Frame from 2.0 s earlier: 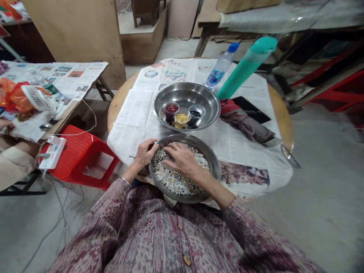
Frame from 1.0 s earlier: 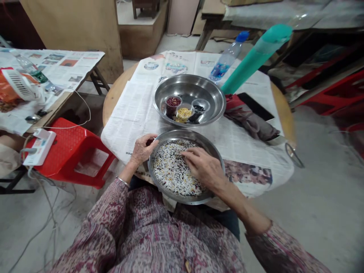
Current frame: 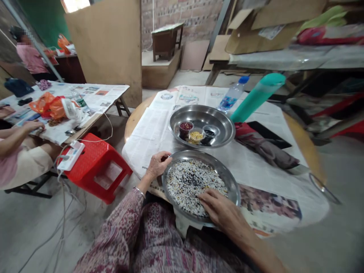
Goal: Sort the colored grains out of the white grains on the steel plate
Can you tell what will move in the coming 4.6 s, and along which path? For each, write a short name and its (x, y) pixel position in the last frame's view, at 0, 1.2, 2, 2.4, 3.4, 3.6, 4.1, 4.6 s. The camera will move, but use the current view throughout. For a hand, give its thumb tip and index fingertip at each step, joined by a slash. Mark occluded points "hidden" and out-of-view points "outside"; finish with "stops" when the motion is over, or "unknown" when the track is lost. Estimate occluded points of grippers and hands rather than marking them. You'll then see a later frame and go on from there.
right hand: (202, 199)/(198, 201) (209, 197)/(205, 201) (177, 187)/(177, 177) (201, 174)/(193, 172) (196, 176)/(190, 171) (176, 176)/(179, 164) (212, 188)/(208, 189) (194, 174)/(189, 169)

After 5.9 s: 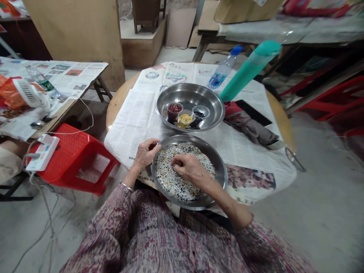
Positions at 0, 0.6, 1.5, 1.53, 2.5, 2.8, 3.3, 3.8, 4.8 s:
mixed white and colored grains: (181, 173) (180, 171) (180, 167) (181, 166) (177, 166) (181, 168) (182, 159) (186, 169) (186, 170)
left hand: (160, 146)/(162, 143) (160, 146)/(161, 143) (160, 145)/(161, 143) (160, 145)/(161, 143) (161, 145)/(161, 140) (169, 172)/(172, 154) (189, 190)/(198, 186) (175, 160)/(177, 156) (189, 163)/(195, 161)
right hand: (176, 166)/(171, 167) (191, 172)/(194, 166) (184, 182)/(177, 174) (182, 181)/(175, 174) (185, 172)/(180, 171) (199, 176)/(196, 178) (206, 178)/(200, 176) (212, 178)/(206, 177) (215, 183)/(211, 185)

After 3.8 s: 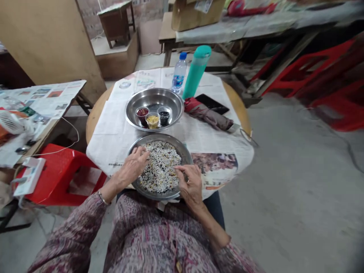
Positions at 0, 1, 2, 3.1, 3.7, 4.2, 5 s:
left hand: (149, 160)/(151, 155) (161, 160)/(167, 157) (166, 168)/(172, 155) (173, 182)/(175, 179) (169, 159)/(173, 151) (162, 177)/(165, 172) (157, 173)/(158, 175)

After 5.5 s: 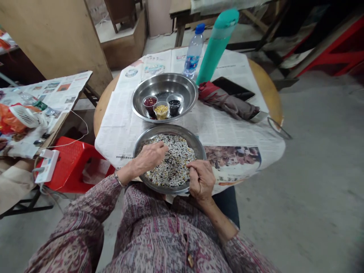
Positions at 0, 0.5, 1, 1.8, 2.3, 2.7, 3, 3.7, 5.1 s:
mixed white and colored grains: (169, 160) (168, 161) (170, 160) (166, 156) (169, 161) (169, 160) (169, 160) (169, 161) (162, 162)
left hand: (165, 152)/(168, 153) (171, 160)/(175, 163) (161, 164)/(157, 157) (181, 175)/(186, 170) (153, 146)/(159, 143) (158, 144)/(160, 146) (157, 145)/(158, 147) (159, 161)/(163, 164) (132, 154)/(133, 150)

